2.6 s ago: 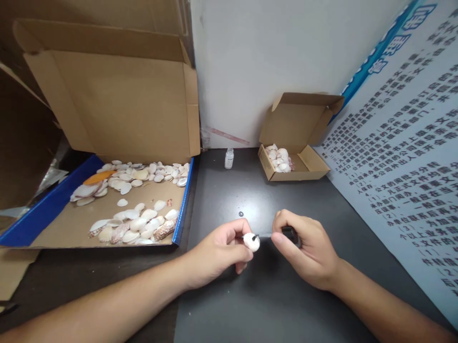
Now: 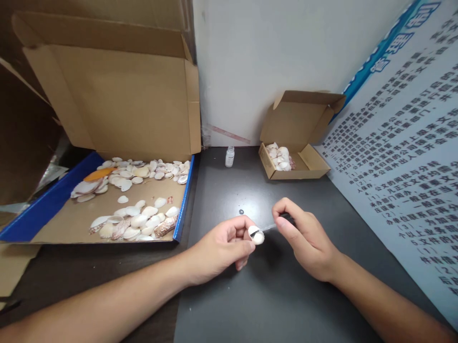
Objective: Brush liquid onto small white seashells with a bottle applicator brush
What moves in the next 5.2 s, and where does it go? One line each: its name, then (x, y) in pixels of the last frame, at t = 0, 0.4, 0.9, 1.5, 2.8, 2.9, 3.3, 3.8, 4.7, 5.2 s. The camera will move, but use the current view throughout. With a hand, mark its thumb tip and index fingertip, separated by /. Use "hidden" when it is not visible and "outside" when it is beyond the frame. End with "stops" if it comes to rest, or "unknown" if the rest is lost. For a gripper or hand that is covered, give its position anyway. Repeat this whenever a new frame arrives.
applicator brush with black cap: (274, 226) (273, 224) (273, 225) (280, 222) (280, 223) (283, 221) (273, 219) (274, 221) (274, 214) (271, 217)
right hand: (275, 218)/(279, 229) (279, 218)/(274, 224) (278, 215)/(277, 227) (290, 216)/(284, 210) (290, 217)/(280, 215) (290, 215)/(279, 213) (280, 214)/(267, 208) (280, 218)/(267, 210) (283, 211)/(277, 201) (275, 214)/(273, 206)

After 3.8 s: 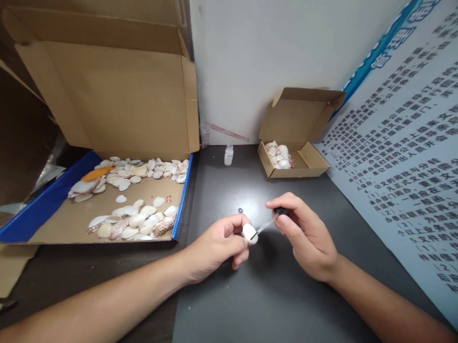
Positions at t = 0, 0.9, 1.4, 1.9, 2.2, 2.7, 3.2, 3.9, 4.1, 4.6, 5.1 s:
right hand: (279, 217)/(265, 209) (281, 209)/(275, 200) (273, 213)/(271, 205) (276, 212)/(269, 207) (276, 213)/(269, 209) (275, 213)/(268, 209) (274, 212)/(270, 205) (276, 211)/(265, 214) (282, 207)/(273, 205) (278, 213)/(272, 214) (275, 214)/(274, 215)

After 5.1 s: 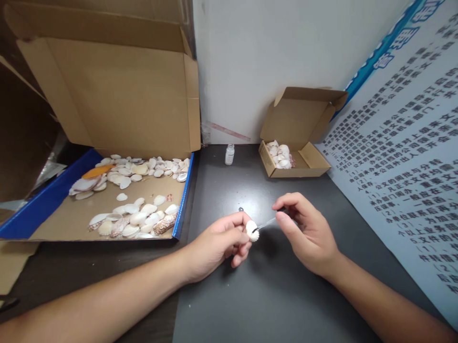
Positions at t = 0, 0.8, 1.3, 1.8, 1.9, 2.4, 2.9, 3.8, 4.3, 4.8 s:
applicator brush with black cap: (273, 220) (275, 221) (278, 224) (276, 223) (275, 220) (278, 225) (275, 224) (276, 229) stops
left hand: (255, 239)/(251, 236) (253, 241)/(249, 238) (253, 241)/(248, 238) (251, 238)/(246, 237) (251, 238)/(245, 237) (251, 237)/(245, 236) (250, 237)/(244, 234) (250, 235)/(243, 234) stops
right hand: (277, 214)/(276, 214) (275, 217)/(279, 217) (279, 217)/(281, 218) (279, 217)/(280, 218) (277, 217)/(279, 219) (284, 216)/(282, 216) (279, 217)/(281, 217) (281, 223)/(287, 221) (276, 228)/(287, 226) (272, 227)/(284, 228)

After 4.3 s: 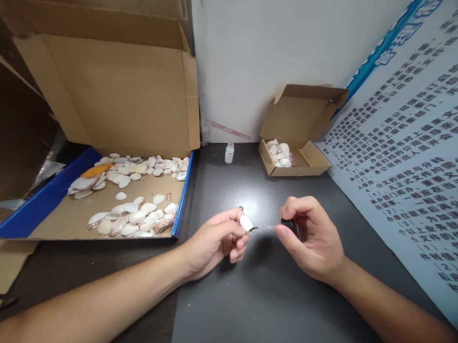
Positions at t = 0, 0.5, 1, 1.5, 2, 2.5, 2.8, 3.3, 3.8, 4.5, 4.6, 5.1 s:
left hand: (248, 233)/(242, 232) (248, 232)/(240, 231) (247, 232)/(241, 230) (249, 234)/(243, 232) (248, 236)/(243, 233) (249, 237)/(242, 234) (250, 236)/(244, 234) (249, 237)/(242, 235) (252, 239)/(244, 235) (254, 242)/(243, 235) (254, 242)/(243, 235) (258, 239)/(242, 235)
right hand: (276, 226)/(287, 225) (272, 225)/(284, 226) (277, 222)/(283, 224) (275, 222)/(283, 220) (281, 218)/(284, 218) (280, 216)/(285, 217) (271, 219)/(282, 217) (271, 218)/(281, 217) (270, 219)/(281, 217) (280, 220)/(282, 219) (273, 221)/(281, 217) (272, 222)/(283, 218)

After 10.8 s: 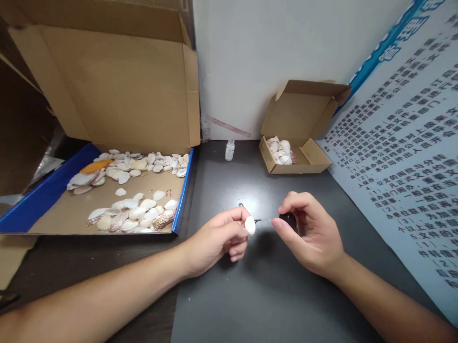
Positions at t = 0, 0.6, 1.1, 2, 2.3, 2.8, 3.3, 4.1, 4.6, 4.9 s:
left hand: (253, 236)/(245, 231) (253, 234)/(242, 229) (253, 237)/(242, 230) (250, 234)/(244, 231) (251, 234)/(245, 232) (250, 234)/(243, 231) (251, 228)/(242, 227) stops

